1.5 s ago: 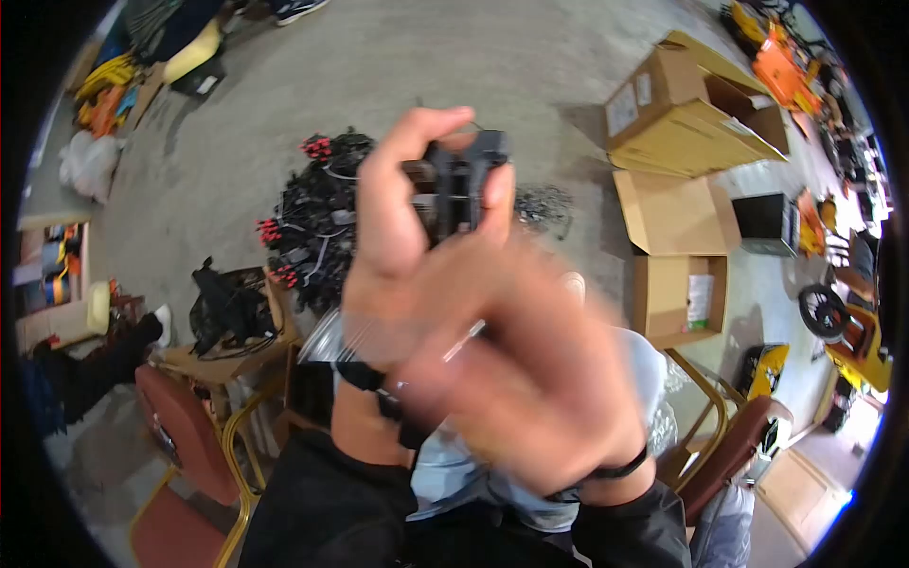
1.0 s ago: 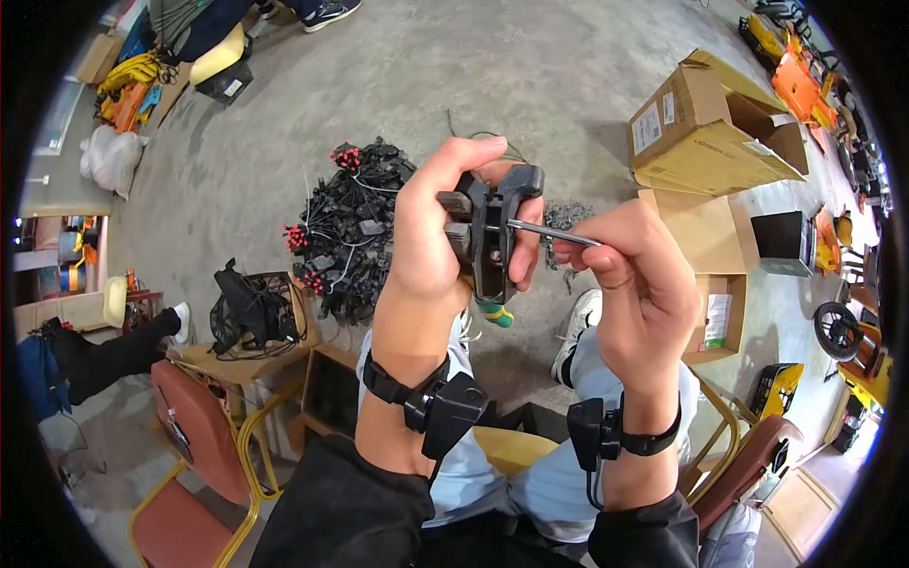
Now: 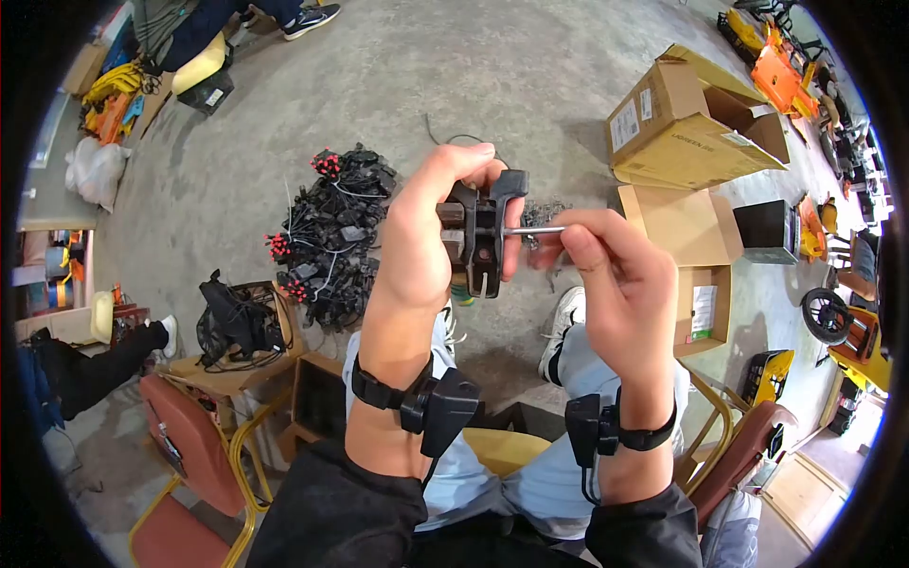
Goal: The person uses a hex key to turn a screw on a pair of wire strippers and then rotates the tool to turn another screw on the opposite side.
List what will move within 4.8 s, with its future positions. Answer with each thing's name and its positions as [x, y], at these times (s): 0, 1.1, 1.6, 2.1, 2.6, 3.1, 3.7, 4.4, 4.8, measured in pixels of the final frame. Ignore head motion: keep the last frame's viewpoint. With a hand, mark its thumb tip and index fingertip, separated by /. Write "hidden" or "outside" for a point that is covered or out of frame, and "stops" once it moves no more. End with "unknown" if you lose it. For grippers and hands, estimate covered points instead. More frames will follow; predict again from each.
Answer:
metal hex key: [547, 230] [550, 231] [548, 234] [554, 227] [549, 229] [547, 241] [569, 223] [551, 235] [551, 242]
left hand: [469, 136]/[500, 220] [467, 139]/[512, 219] [472, 141]/[513, 219] [471, 134]/[501, 213] [477, 137]/[517, 221] [471, 141]/[511, 220] [474, 139]/[519, 214] [473, 139]/[517, 219] [478, 142]/[518, 221]
right hand: [566, 242]/[564, 238] [557, 248]/[557, 221] [577, 235]/[570, 226] [578, 231]/[562, 232] [580, 251]/[567, 221] [585, 258]/[571, 235] [593, 230]/[581, 225] [598, 249]/[570, 224] [591, 255]/[574, 234]

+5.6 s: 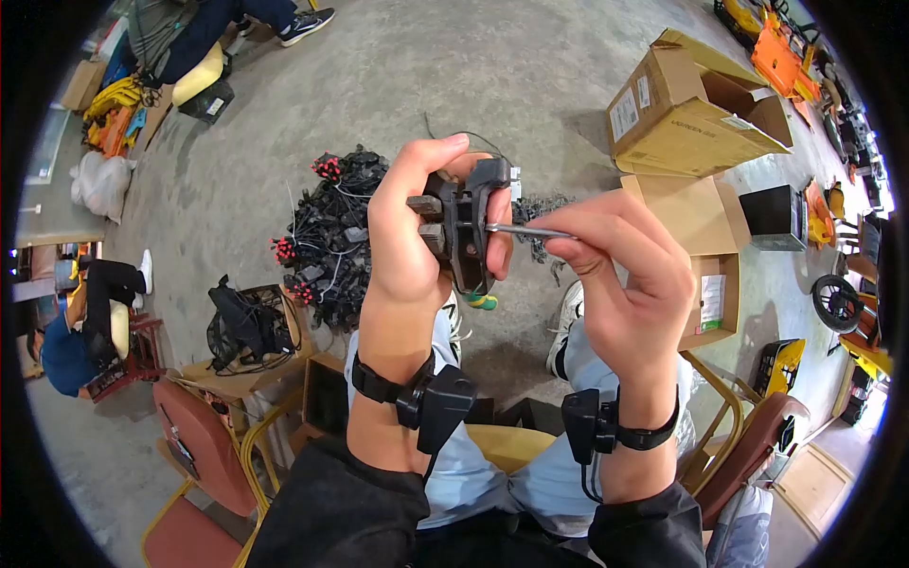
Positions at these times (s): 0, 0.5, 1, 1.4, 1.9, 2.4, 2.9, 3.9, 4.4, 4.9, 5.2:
black wire stripper tool: [466, 226] [470, 227] [470, 226] [458, 222] [468, 227] [472, 233] [485, 239] [476, 233] stops
metal hex key: [541, 233] [539, 229] [535, 228] [527, 223] [527, 228] [525, 243] [542, 245] [534, 253] [539, 237] stops
left hand: [443, 130]/[482, 211] [449, 136]/[499, 208] [431, 127]/[487, 210] [426, 135]/[481, 198] [437, 132]/[485, 204] [459, 137]/[503, 215] [467, 152]/[511, 229] [453, 143]/[499, 211] [466, 148]/[510, 199] [465, 145]/[492, 209] [466, 146]/[491, 204]
right hand: [562, 243]/[554, 223] [556, 239]/[547, 216] [559, 231]/[538, 242] [543, 236]/[539, 219] [546, 230]/[518, 264] [537, 242]/[539, 267] [567, 219]/[533, 260] [516, 264]/[545, 260] [572, 210]/[549, 275] [536, 239]/[542, 233] [531, 251]/[531, 235]

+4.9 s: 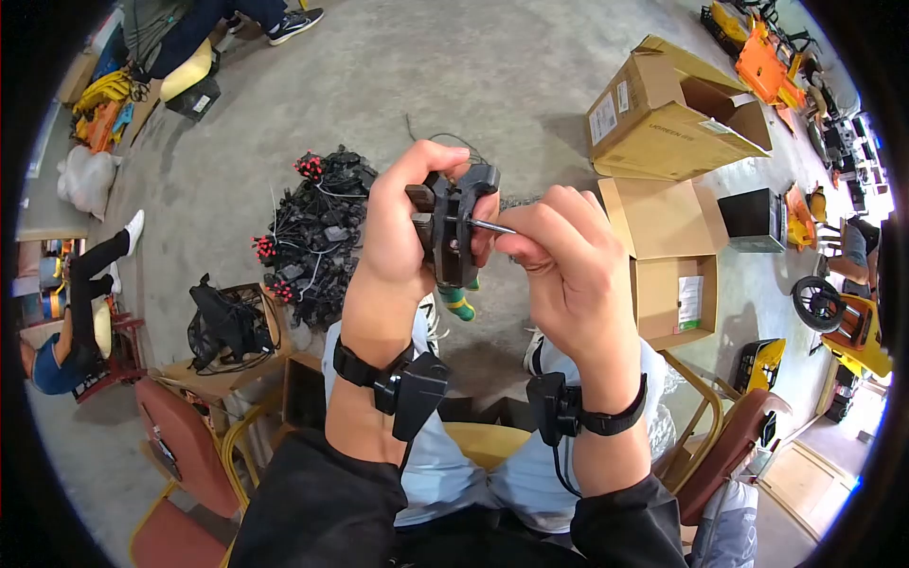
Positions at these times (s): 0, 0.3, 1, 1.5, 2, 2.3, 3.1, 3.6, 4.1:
black wire stripper tool: [453, 223] [454, 222] [426, 216] [468, 237] [460, 240] [461, 232] [455, 234] [458, 235] [448, 229]
metal hex key: [503, 230] [506, 228] [466, 215] [516, 233] [506, 246] [512, 239] [509, 242] [508, 240] [529, 210]
left hand: [441, 142]/[466, 202] [443, 143]/[465, 197] [410, 141]/[442, 190] [458, 162]/[489, 201] [457, 156]/[487, 228] [460, 148]/[490, 219] [446, 148]/[482, 214] [452, 153]/[484, 207] [439, 148]/[472, 212]
right hand: [506, 229]/[513, 224] [502, 242]/[502, 225] [476, 229]/[485, 213] [544, 206]/[539, 274] [526, 247]/[516, 247] [507, 253]/[510, 231] [503, 261]/[516, 236] [508, 254]/[512, 226] [562, 192]/[528, 230]

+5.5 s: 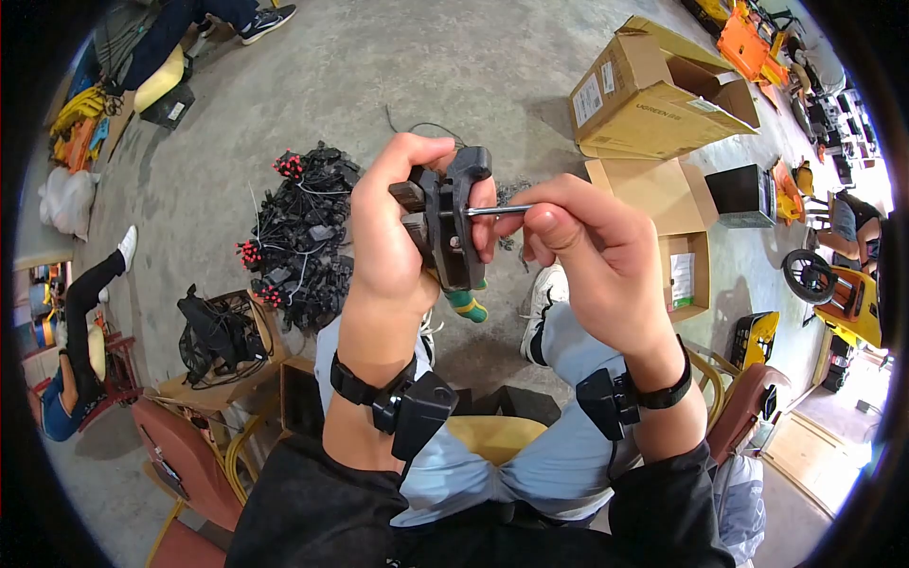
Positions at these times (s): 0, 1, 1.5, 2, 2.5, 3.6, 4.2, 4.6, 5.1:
left hand: [426, 136]/[464, 193] [433, 138]/[472, 196] [429, 140]/[474, 177] [429, 137]/[472, 192] [424, 130]/[464, 201] [434, 131]/[483, 179] [438, 132]/[479, 202] [439, 134]/[481, 194] [431, 128]/[480, 187]
right hand: [532, 215]/[509, 222] [541, 217]/[522, 237] [532, 218]/[524, 217] [543, 211]/[521, 220] [537, 217]/[522, 212] [538, 213]/[518, 253] [545, 216]/[527, 216] [553, 211]/[535, 203] [548, 213]/[529, 216]

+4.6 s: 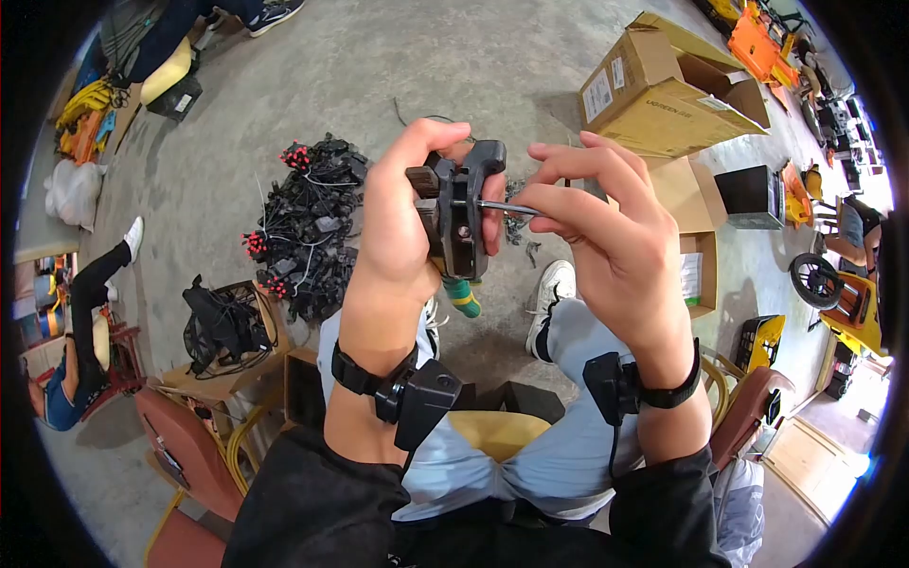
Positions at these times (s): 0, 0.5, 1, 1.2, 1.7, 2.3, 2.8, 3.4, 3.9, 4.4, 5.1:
metal hex key: [524, 210] [527, 199] [521, 201] [532, 191] [528, 209] [528, 208] [530, 205] [523, 208] [521, 207] [533, 197] [530, 212]
left hand: [445, 123]/[487, 184] [436, 116]/[485, 177] [441, 123]/[481, 172] [434, 119]/[480, 166] [444, 125]/[485, 173] [439, 127]/[478, 184] [441, 128]/[483, 178] [441, 127]/[482, 181] [441, 129]/[481, 169] [438, 128]/[477, 159] [442, 125]/[483, 180]
right hand: [561, 203]/[542, 195] [555, 204]/[535, 207] [548, 212]/[531, 211] [556, 207]/[535, 211] [554, 202]/[536, 192] [554, 211]/[537, 205] [565, 206]/[544, 192] [573, 212]/[543, 196] [574, 214]/[537, 192] [553, 203]/[527, 192] [551, 221]/[532, 197]

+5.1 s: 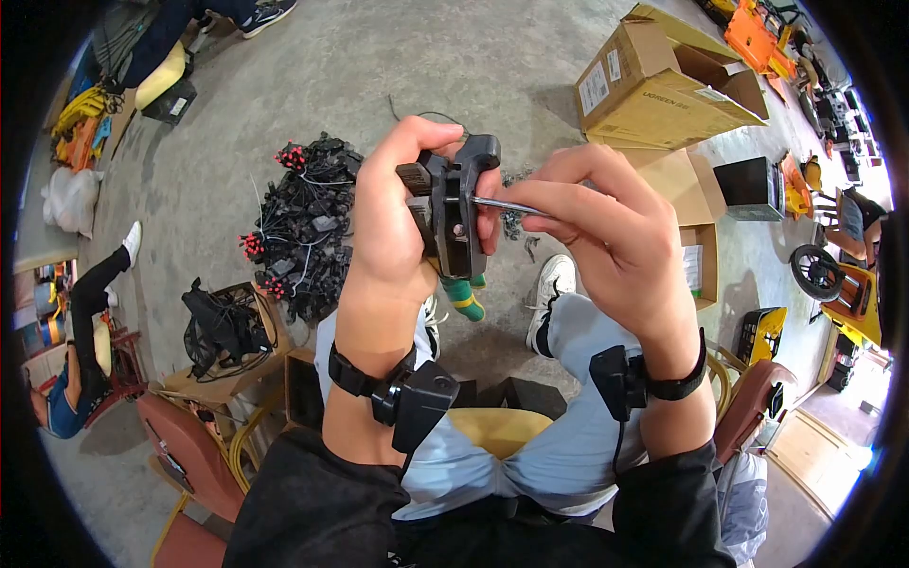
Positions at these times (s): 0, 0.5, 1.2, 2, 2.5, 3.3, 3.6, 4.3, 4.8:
black wire stripper tool: [453, 204] [451, 206] [457, 206] [455, 205] [454, 206] [459, 207] [456, 208] [459, 204] [474, 218]
metal hex key: [524, 209] [517, 207] [527, 197] [522, 202] [524, 205] [524, 203] [524, 209] [550, 179] [525, 222]
left hand: [431, 121]/[475, 176] [434, 120]/[474, 181] [439, 124]/[483, 170] [432, 118]/[484, 181] [430, 118]/[468, 185] [441, 122]/[488, 182] [433, 119]/[482, 171] [433, 118]/[483, 167] [462, 125]/[500, 197]
right hand: [547, 217]/[526, 192] [566, 222]/[528, 196] [545, 210]/[520, 221] [573, 215]/[535, 189] [545, 222]/[523, 215] [537, 218]/[531, 193] [534, 219]/[527, 192] [570, 153]/[562, 227] [533, 212]/[542, 230]

